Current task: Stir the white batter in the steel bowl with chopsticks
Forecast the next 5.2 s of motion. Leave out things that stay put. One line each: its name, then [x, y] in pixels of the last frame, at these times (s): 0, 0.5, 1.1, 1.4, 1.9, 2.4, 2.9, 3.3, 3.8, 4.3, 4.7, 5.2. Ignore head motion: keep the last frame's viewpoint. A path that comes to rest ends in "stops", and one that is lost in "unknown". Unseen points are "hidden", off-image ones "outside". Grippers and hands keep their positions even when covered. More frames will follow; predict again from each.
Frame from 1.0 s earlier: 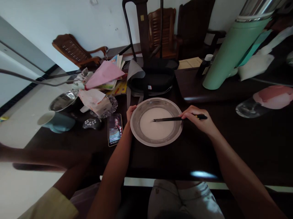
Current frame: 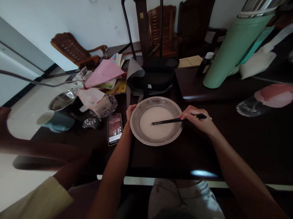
black chopsticks: [179, 120] [185, 118] [183, 117] [179, 121] [186, 118] [181, 121] [183, 117] [184, 117] [182, 121] [182, 116] [184, 116] [183, 121]

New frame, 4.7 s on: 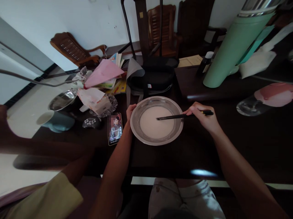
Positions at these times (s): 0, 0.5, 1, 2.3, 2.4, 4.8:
black chopsticks: [185, 116] [183, 121] [180, 118] [179, 120] [184, 116] [179, 123]

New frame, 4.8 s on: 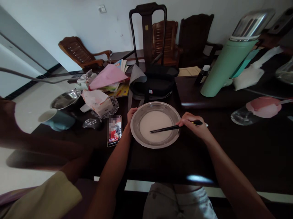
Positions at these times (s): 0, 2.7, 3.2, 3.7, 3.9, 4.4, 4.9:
black chopsticks: [177, 127] [183, 124] [177, 125] [183, 123] [177, 126] [182, 123] [179, 127]

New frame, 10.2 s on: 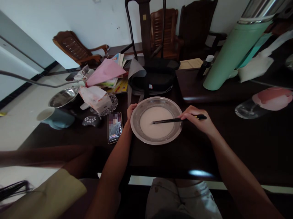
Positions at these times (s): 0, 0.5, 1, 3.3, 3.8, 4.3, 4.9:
black chopsticks: [179, 120] [185, 120] [179, 122] [185, 120] [180, 120] [185, 119] [185, 118]

